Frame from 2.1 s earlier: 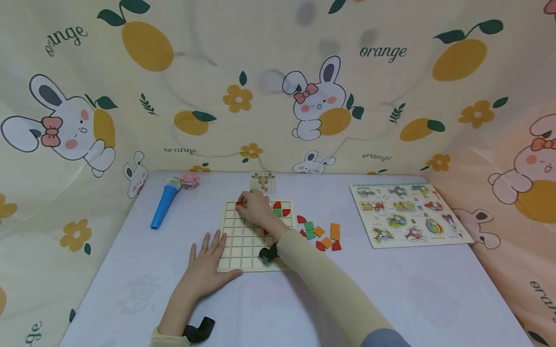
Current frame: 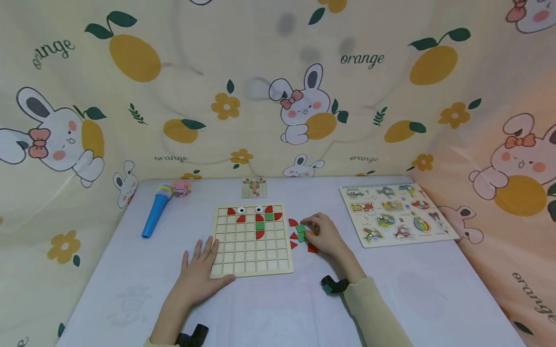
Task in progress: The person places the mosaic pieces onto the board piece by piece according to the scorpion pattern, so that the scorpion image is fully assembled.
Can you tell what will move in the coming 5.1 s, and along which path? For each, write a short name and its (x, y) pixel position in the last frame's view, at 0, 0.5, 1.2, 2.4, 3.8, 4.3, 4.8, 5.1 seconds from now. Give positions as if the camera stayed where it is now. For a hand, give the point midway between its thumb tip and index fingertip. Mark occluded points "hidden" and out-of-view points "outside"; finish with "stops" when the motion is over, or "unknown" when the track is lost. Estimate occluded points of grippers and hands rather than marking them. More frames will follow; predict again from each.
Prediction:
green square mosaic piece: (301, 228) (301, 225) (282, 212) (231, 218) stops
right hand: (308, 228) (308, 225) (289, 213) (239, 217) (238, 217) (274, 215) (301, 222) (300, 221)

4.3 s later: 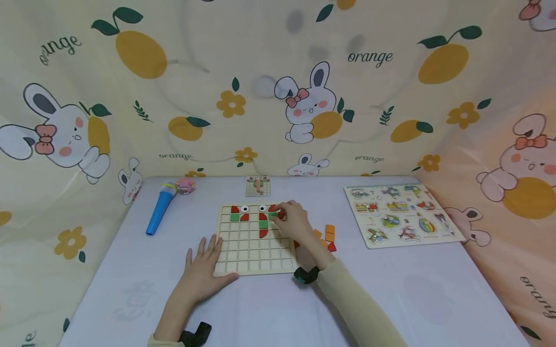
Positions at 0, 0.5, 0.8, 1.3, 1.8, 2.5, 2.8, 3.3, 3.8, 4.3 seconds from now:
red quarter-circle mosaic piece: (296, 220) (296, 220) (296, 220) (296, 219) (297, 217) (298, 215) (298, 213) (277, 207) (230, 215) (225, 217)
right hand: (278, 214) (304, 222) (303, 221) (299, 220) (302, 217) (304, 216) (303, 215) (282, 208) (236, 215) (230, 217)

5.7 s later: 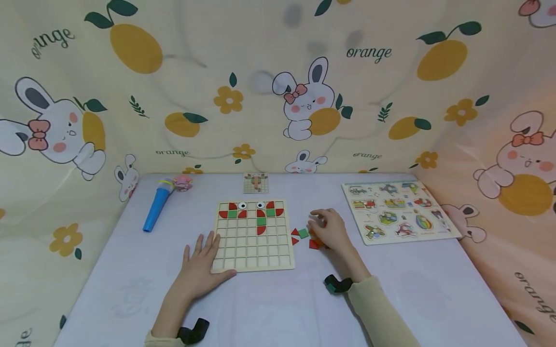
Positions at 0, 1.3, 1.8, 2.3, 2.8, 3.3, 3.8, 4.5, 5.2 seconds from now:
green square mosaic piece: (303, 232) (303, 232) (303, 232) (303, 233) (302, 232) (292, 221) (249, 219) (242, 221) (241, 223)
right hand: (314, 218) (330, 225) (327, 226) (310, 233) (311, 233) (299, 223) (257, 220) (250, 222) (248, 222)

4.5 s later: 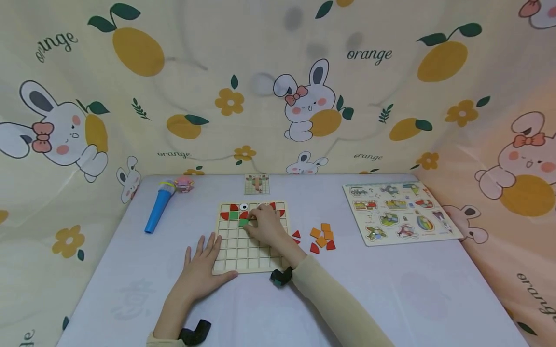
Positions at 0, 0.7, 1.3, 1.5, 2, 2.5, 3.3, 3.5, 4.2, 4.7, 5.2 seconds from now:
red quarter-circle mosaic piece: (314, 249) (314, 249) (314, 249) (314, 249) (314, 249) (314, 249) (314, 247) (313, 246) (309, 247) (307, 247) (294, 232)
right hand: (251, 223) (249, 224) (274, 219) (298, 219) (321, 238) (320, 250) (317, 245) (316, 248) (317, 248) (312, 247) (298, 236)

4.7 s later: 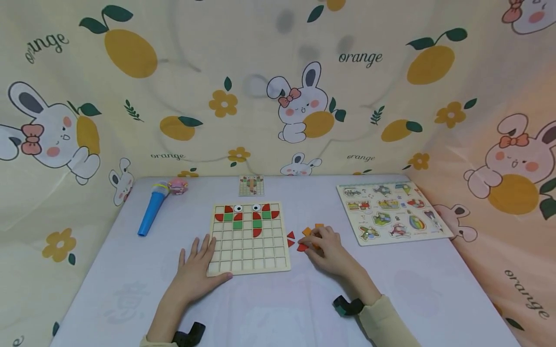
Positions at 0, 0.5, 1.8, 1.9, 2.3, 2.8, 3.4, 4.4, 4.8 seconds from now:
red quarter-circle mosaic piece: (301, 248) (289, 233) (238, 233) stops
right hand: (307, 247) (292, 236) (243, 233) (243, 233) (244, 227) (250, 225) (320, 216) (326, 226) (324, 226)

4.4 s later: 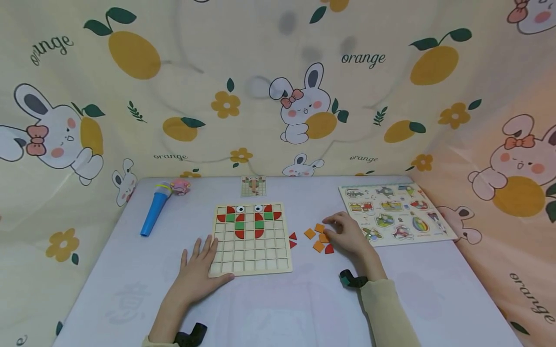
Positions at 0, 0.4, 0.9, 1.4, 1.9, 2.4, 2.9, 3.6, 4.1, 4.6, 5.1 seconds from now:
orange square mosaic piece: (320, 227) (318, 226) (318, 224) (317, 220) (279, 214) (250, 216) stops
right hand: (328, 227) (326, 228) (327, 225) (324, 221) (286, 215) (257, 217) (256, 216) (265, 213) (313, 220) (329, 237) (329, 237)

